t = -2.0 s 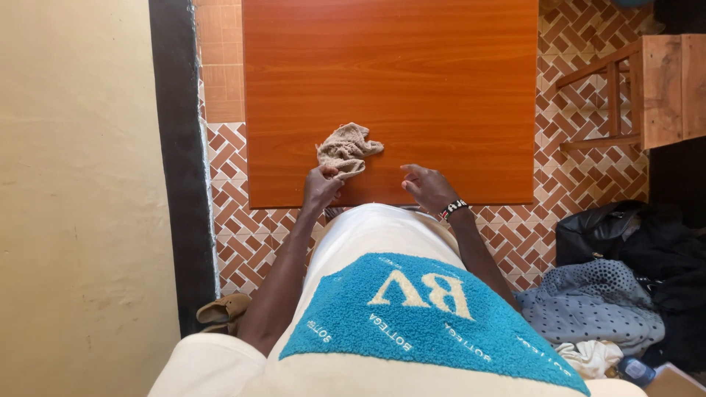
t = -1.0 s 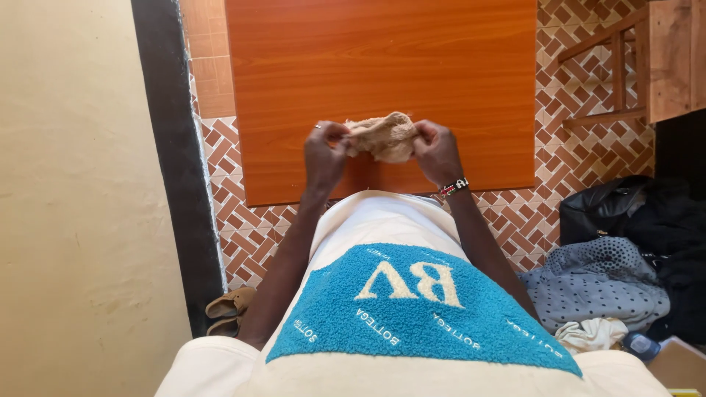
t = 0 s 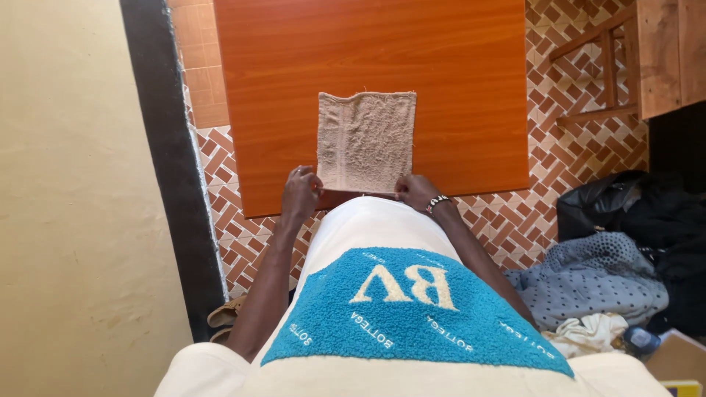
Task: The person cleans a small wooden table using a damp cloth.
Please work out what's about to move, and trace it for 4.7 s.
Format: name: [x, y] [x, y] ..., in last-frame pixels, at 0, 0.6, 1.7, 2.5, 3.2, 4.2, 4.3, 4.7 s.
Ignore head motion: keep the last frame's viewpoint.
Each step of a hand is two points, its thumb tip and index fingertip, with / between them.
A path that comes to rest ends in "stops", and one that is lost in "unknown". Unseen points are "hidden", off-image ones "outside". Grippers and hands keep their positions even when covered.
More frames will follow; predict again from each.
beige cleaning cloth: [365, 141] [368, 144] [390, 135] [312, 152] [342, 156] [437, 149] [426, 150] [348, 133]
left hand: [319, 190]/[320, 187] [359, 159]/[343, 144] [371, 165]/[379, 131] [317, 187]/[294, 156] [385, 191]/[341, 171] [301, 170]/[275, 161] [299, 176]/[273, 168] [286, 194]/[264, 187]
right hand: [398, 195]/[398, 195] [394, 161]/[394, 149] [399, 173]/[401, 135] [337, 177]/[318, 151] [372, 164]/[353, 146] [420, 173]/[429, 161] [403, 171]/[412, 164] [326, 160]/[324, 143]

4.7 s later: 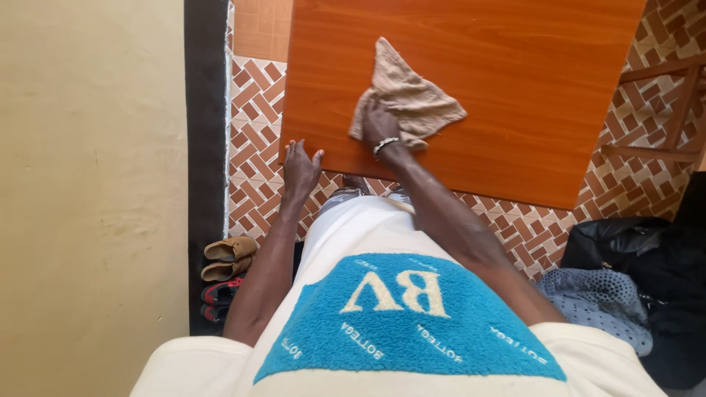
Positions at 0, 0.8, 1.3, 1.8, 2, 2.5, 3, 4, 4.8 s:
beige cleaning cloth: [403, 101] [496, 114] [412, 119] [567, 102] [583, 85] [422, 124] [486, 103] [416, 116] [442, 116]
left hand: [322, 153]/[300, 139] [342, 152]/[317, 132] [340, 156]/[312, 132] [343, 158]/[315, 133] [344, 156]/[316, 132] [334, 151]/[316, 138] [342, 153]/[320, 139] [316, 143]/[311, 136] [324, 149]/[307, 132]
right hand: [372, 125]/[374, 106] [473, 152]/[499, 117] [395, 155]/[387, 127] [540, 117]/[571, 96] [537, 80]/[561, 70] [435, 156]/[431, 134] [444, 136]/[445, 112] [403, 169]/[393, 138] [435, 153]/[424, 133]

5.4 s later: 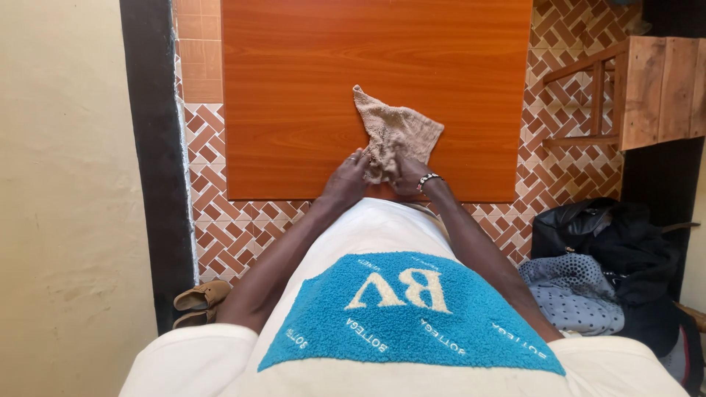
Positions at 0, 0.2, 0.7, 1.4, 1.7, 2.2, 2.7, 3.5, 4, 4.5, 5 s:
beige cleaning cloth: [395, 135] [398, 147] [394, 131] [292, 84] [286, 53] [274, 13] [291, 15] [365, 92] [377, 7] [402, 65] [388, 84]
left hand: [370, 183]/[365, 154] [386, 181]/[361, 147] [416, 163]/[398, 130] [309, 77]/[270, 73] [294, 35]/[259, 23] outside [303, 3]/outside [385, 97]/[352, 75] outside [418, 91]/[404, 59] [410, 76]/[385, 56]
right hand: [396, 182]/[403, 147] [418, 167]/[417, 154] [462, 130]/[472, 114] [464, 117]/[484, 107] [468, 109]/[491, 102] [471, 108]/[493, 102] [471, 110]/[493, 104] [466, 103]/[490, 96] stops

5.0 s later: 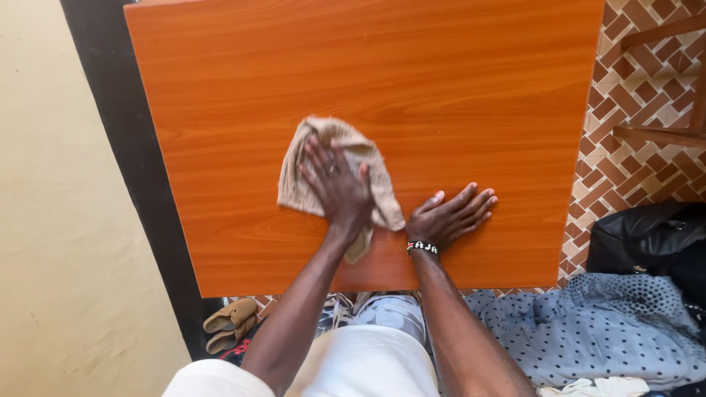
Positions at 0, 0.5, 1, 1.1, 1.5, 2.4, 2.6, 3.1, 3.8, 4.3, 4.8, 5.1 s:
beige cleaning cloth: [336, 180] [399, 67] [392, 127] [378, 171] [354, 226] [351, 230] [351, 228] [364, 215] [420, 154] [486, 74] [537, 38] [553, 113]
left hand: [366, 164]/[331, 141] [433, 34]/[406, 4] [422, 126]/[397, 88] [405, 170]/[378, 139] [389, 229]/[366, 198] [378, 230]/[356, 203] [377, 230]/[355, 204] [389, 205]/[356, 187] [448, 137]/[412, 115] [515, 44]/[473, 23] [572, 34]/outside [579, 125]/[581, 87]
right hand: [444, 191]/[478, 184] [445, 194]/[480, 187] [446, 196]/[480, 190] [444, 198]/[478, 193] [446, 199]/[481, 196] [546, 210]/[541, 219] [551, 205]/[543, 214] [556, 206]/[548, 216] [562, 208]/[553, 218] [572, 205]/[563, 216] [568, 204]/[563, 216] [567, 200]/[559, 213]

